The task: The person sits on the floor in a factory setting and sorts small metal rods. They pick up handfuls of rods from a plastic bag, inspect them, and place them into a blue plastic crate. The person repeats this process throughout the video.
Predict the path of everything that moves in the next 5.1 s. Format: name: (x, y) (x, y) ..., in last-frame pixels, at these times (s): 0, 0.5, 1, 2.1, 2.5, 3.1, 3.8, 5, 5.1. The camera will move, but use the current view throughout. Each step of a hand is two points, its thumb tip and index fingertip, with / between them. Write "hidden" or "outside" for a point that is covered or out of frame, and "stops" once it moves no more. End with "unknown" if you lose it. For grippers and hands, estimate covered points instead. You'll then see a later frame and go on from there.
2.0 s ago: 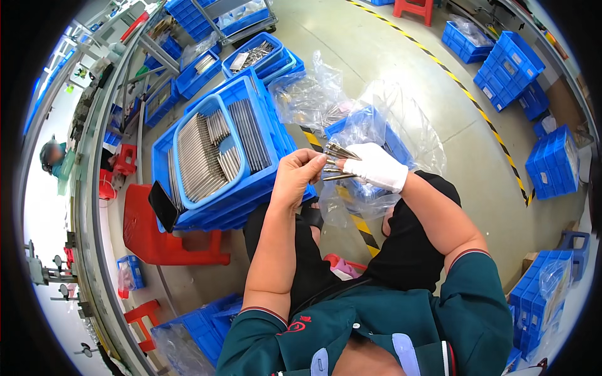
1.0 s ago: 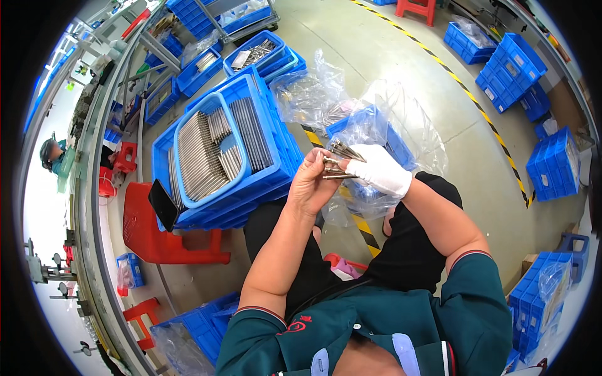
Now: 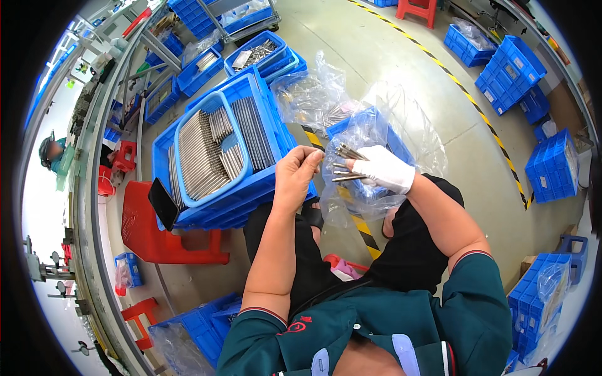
bunch of short metal rods: (351, 164) (343, 168) (343, 168) (342, 174) (343, 178) (345, 182) (329, 145) (230, 120) (228, 120)
left hand: (320, 154)/(322, 157) (328, 159)/(328, 162) (331, 160)/(332, 163) (328, 159)/(329, 161) (325, 156)/(327, 159) (336, 160)/(335, 163) (314, 147)/(326, 160) (329, 147)/(336, 144) (330, 147)/(337, 151)
right hand: (346, 165)/(353, 176) (339, 168)/(349, 175) (339, 168)/(348, 173) (338, 174)/(350, 180) (339, 180)/(352, 185) (346, 181)/(352, 185) (330, 156)/(339, 159) (224, 116)/(233, 117) (222, 117)/(232, 115)

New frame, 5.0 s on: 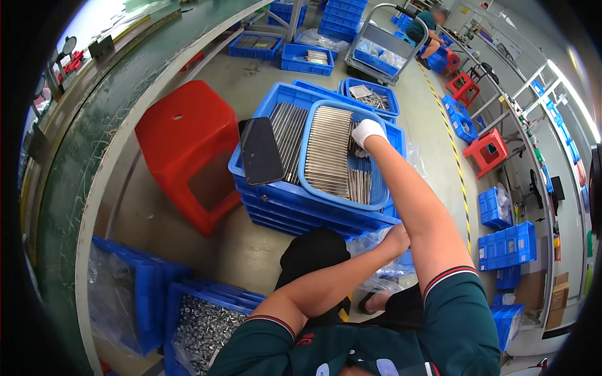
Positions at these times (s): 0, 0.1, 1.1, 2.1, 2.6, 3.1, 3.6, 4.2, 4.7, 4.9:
left hand: (422, 230)/(421, 230) (420, 229)/(419, 235) (421, 234)/(418, 241) (419, 235)/(414, 244) (422, 245)/(418, 254) stops
right hand: (356, 132)/(357, 138) (357, 133)/(360, 138) (357, 151)/(364, 141) (431, 217)/(430, 216) (400, 257)/(399, 257) (384, 264)/(387, 266) (383, 262)/(384, 265) (381, 260)/(380, 264) (391, 267)/(391, 269) (391, 268)/(391, 269)

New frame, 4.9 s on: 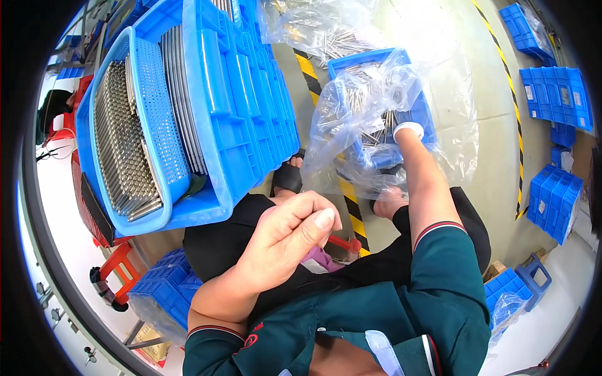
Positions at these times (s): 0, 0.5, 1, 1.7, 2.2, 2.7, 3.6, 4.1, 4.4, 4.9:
bunch of short metal rods: hidden hidden (404, 132) (359, 184) (355, 185) (347, 190) (346, 221) (351, 222) (347, 233) (340, 234)
left hand: (331, 214)/(335, 228) (325, 215)/(332, 226) (315, 182)/(329, 195) (311, 181)/(322, 188) (319, 188)/(324, 186) (316, 188)/(321, 182) (315, 202)/(321, 193) (316, 205)/(322, 194) (307, 202)/(314, 195) (325, 218)/(323, 207)
right hand: (402, 139)/(402, 138) (405, 131)/(406, 131) (410, 150)/(409, 150) (367, 205)/(375, 188) (358, 207)/(372, 188) (355, 212)/(369, 194) (351, 242)/(355, 242) (353, 243)/(355, 243) (350, 249)/(356, 244) (338, 253)/(346, 240)

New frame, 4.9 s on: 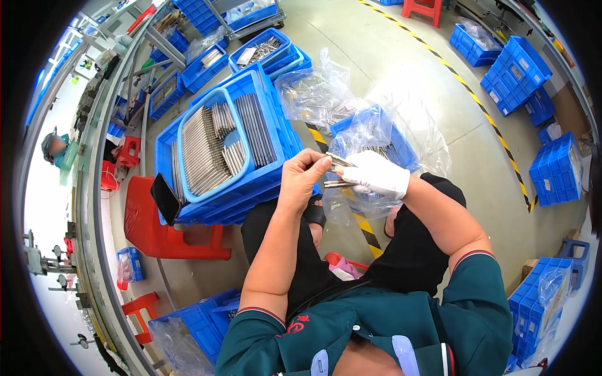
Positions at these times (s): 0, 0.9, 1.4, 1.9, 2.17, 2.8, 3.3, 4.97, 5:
bunch of short metal rods: (339, 172) (338, 178) (335, 185) (357, 151) (349, 155) (346, 171) (335, 182) (337, 160) (338, 160)
left hand: (328, 159)/(328, 161) (322, 154)/(325, 160) (338, 152)/(345, 162) (334, 144)/(350, 140) (336, 143)/(352, 132) (331, 142)/(325, 147) (330, 146)/(327, 151) (318, 141)/(323, 149) (317, 141)/(323, 149)
right hand: (338, 174)/(346, 184) (337, 182)/(348, 190) (333, 192)/(339, 197) (348, 126)/(349, 132) (340, 123)/(340, 128) (340, 161)/(344, 174) (333, 183)/(331, 190) (341, 162)/(342, 171) (341, 162)/(342, 171)

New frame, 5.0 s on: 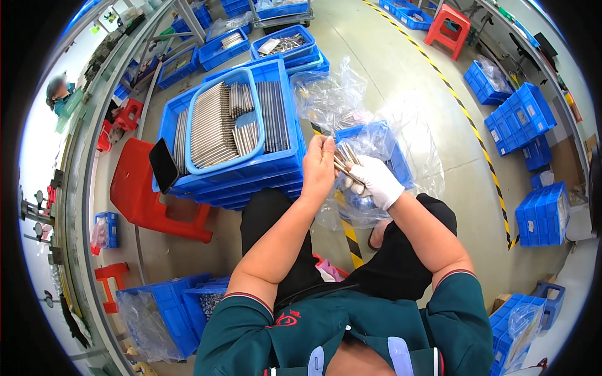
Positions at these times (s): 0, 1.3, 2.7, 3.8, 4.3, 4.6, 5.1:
bunch of short metal rods: (346, 162) (357, 153) (352, 158) (347, 165) (347, 171) (349, 174) (345, 180)
left hand: (331, 140)/(334, 149) (338, 151)/(341, 156) (339, 153)/(338, 159) (331, 145)/(333, 151) (337, 153)/(339, 157) (335, 149)/(336, 152) (343, 162)/(342, 164)
right hand: (349, 164)/(348, 173) (358, 156)/(364, 164) (354, 165)/(358, 164) (349, 170)/(354, 175) (350, 172)/(354, 184) (349, 176)/(354, 186) (349, 181)/(353, 191)

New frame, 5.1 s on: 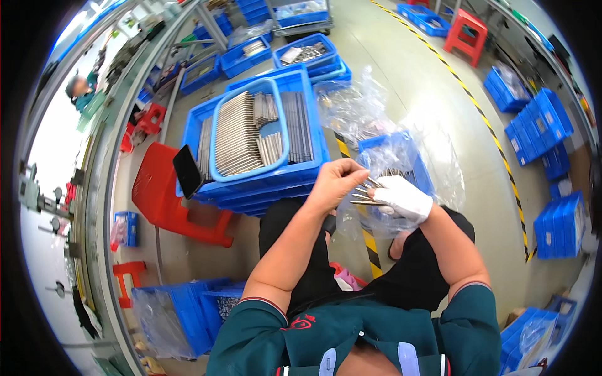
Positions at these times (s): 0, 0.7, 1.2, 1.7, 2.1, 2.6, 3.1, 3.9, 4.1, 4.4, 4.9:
bunch of short metal rods: (368, 192) (362, 197) (293, 148) (277, 146) (276, 149) (274, 148) (274, 148) hidden hidden hidden hidden
left hand: (366, 174)/(365, 176) (364, 160)/(372, 168) (366, 164)/(369, 176) (366, 163)/(369, 177) (366, 162)/(371, 174) (368, 164)/(373, 176) (373, 172)/(375, 184) (359, 174)/(361, 187) (358, 172)/(361, 186) (359, 173)/(363, 186) (363, 176)/(366, 189)
right hand: (371, 193)/(375, 203) (359, 211)/(360, 202) (304, 147)/(301, 140) (287, 135)/(286, 142) (293, 131)/(286, 139) (325, 111)/(318, 109) (414, 179)/(414, 181) (386, 169)/(390, 166) (385, 172)/(389, 170) (387, 171)/(391, 169) (392, 171)/(395, 169)

